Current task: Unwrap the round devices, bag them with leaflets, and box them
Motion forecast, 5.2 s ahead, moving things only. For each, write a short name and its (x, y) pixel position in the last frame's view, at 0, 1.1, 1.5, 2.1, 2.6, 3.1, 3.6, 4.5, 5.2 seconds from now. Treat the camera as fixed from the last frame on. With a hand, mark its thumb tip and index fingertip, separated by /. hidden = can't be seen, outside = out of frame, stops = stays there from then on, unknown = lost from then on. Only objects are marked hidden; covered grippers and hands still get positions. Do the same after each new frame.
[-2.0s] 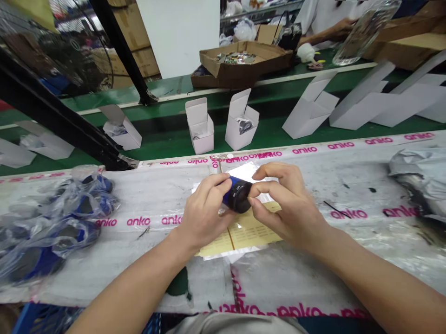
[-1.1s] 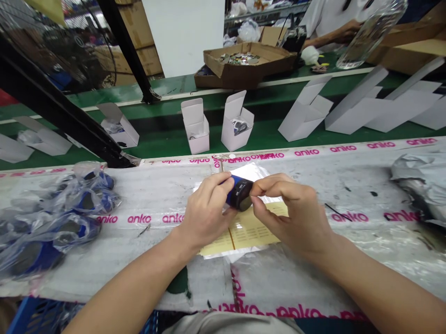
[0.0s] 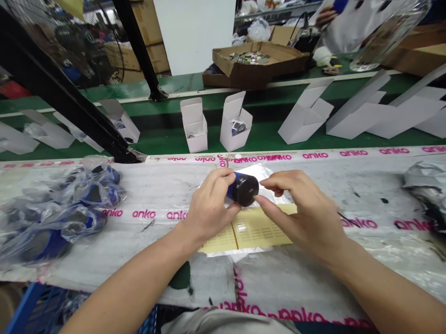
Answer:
blue and black round device: (242, 188) (241, 186) (250, 187) (251, 186) (251, 186) (253, 186) (253, 186) (260, 188) (264, 189)
left hand: (239, 195)/(237, 177) (239, 194)/(237, 174) (240, 198)/(247, 176) (243, 200)/(248, 176) (245, 200)/(248, 176) (245, 201)/(248, 175) (243, 201)/(248, 176) (240, 200)/(251, 180) (247, 205)/(248, 179)
right hand: (261, 193)/(258, 185) (267, 195)/(266, 202) (260, 195)/(260, 201) (260, 196)/(257, 202) (260, 196)/(256, 202) (261, 196)/(256, 202) (261, 194)/(255, 200) (258, 195)/(260, 202) (265, 183)/(264, 187)

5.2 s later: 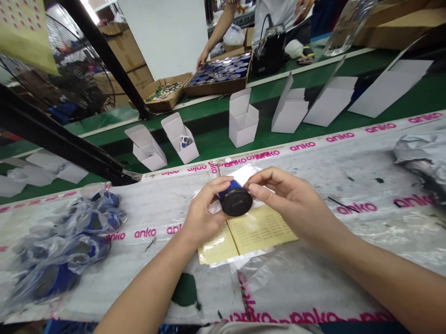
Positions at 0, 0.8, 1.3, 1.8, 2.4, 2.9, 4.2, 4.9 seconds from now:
blue and black round device: (234, 199) (247, 181) (277, 163) (279, 166) (280, 170) stops
bagged blue round device: hidden hidden hidden (85, 234) (83, 232) (101, 139) (109, 152) (32, 140)
bagged blue round device: hidden hidden hidden hidden hidden hidden (114, 214) (146, 189)
small white carton: (148, 152) (148, 152) (139, 156) (60, 143) stops
left hand: (239, 210)/(233, 185) (224, 204)/(219, 180) (153, 166)/(145, 156) (127, 188)/(131, 176) (89, 203)/(98, 201) (116, 214)/(117, 191) (132, 224)/(135, 201) (136, 179)/(128, 163)
right hand: (246, 188)/(249, 191) (236, 192)/(239, 165) (264, 171)/(262, 153) unknown

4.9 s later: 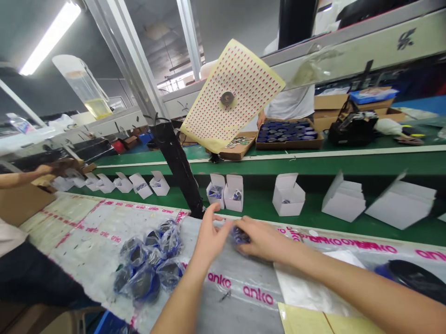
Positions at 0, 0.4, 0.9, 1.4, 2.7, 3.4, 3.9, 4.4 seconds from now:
bagged blue round device: (241, 236) (235, 185) (232, 191) (229, 193) (220, 188) stops
bagged blue round device: hidden hidden hidden hidden (219, 212) (260, 191) (255, 189) (255, 191)
left hand: (230, 221)/(222, 204) (233, 203)/(236, 199) (231, 202)/(231, 201) (228, 209)/(223, 198) (237, 202)/(238, 202) (264, 222)/(264, 206) (264, 219)/(264, 209) (258, 216)/(254, 213)
right hand: (242, 241)/(234, 227) (237, 190)/(232, 176) (235, 193)/(230, 183) (232, 203)/(227, 192) (220, 222)/(212, 200) (260, 199)/(258, 188) (257, 199)/(251, 192) (253, 199)/(250, 191)

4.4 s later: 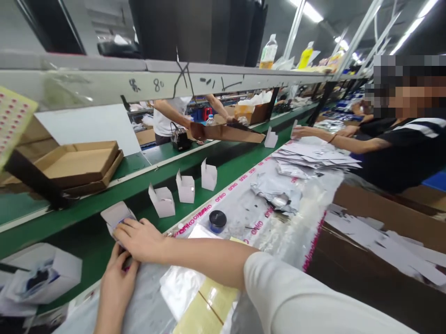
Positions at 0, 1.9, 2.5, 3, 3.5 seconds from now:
bagged blue round device: (124, 227) (29, 287) stops
bagged blue round device: hidden hidden (140, 197) (132, 218) (135, 228)
small white carton: (162, 201) (162, 201) (162, 201) (134, 225) (132, 228)
left hand: (134, 256)/(132, 254) (122, 257)/(124, 258) (156, 229)/(130, 222) (146, 228)/(136, 213) (147, 234)/(132, 216)

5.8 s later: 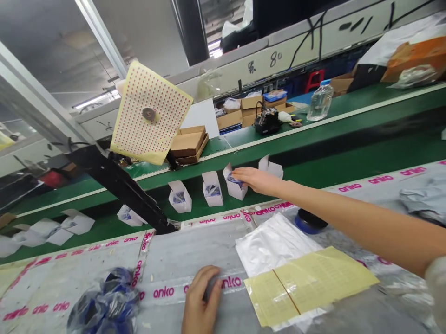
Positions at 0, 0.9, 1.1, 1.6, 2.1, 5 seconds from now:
clear plastic bag: hidden (264, 249) (264, 249) (260, 250) (271, 235) (356, 267)
left hand: (218, 281)/(221, 274) (249, 246)/(250, 241) (242, 243)/(245, 234) (248, 239)/(250, 240) (260, 248)/(252, 230) (354, 241)/(334, 255)
right hand: (242, 183)/(230, 179) (238, 196)/(231, 186) (249, 213)/(243, 206) (259, 242)/(254, 233) (279, 215)/(276, 206) (380, 253)/(366, 254)

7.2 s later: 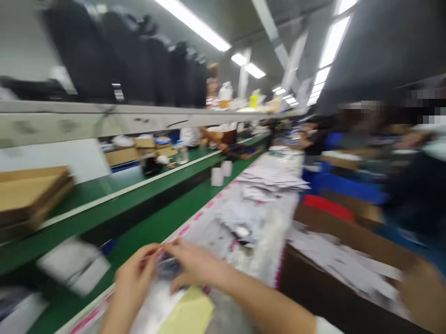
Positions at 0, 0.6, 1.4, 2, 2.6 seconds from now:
blue and black round device: (168, 266) (67, 266) (53, 291) (47, 287) (38, 281)
blue and black round device: (108, 247) hidden hidden (78, 264) (106, 326)
small white carton: (75, 266) (75, 278) (56, 291) (48, 287) (38, 285)
clear plastic bag: (166, 270) (68, 266) (55, 290) (48, 287) (39, 281)
left hand: (157, 258)/(161, 253) (87, 289)/(55, 277) (72, 301)/(56, 279) (53, 303)/(22, 292) (61, 306)/(44, 300)
right hand: (173, 299)/(161, 251) (67, 278)/(63, 254) (61, 304)/(46, 306) (79, 276)/(59, 265) (118, 329)/outside

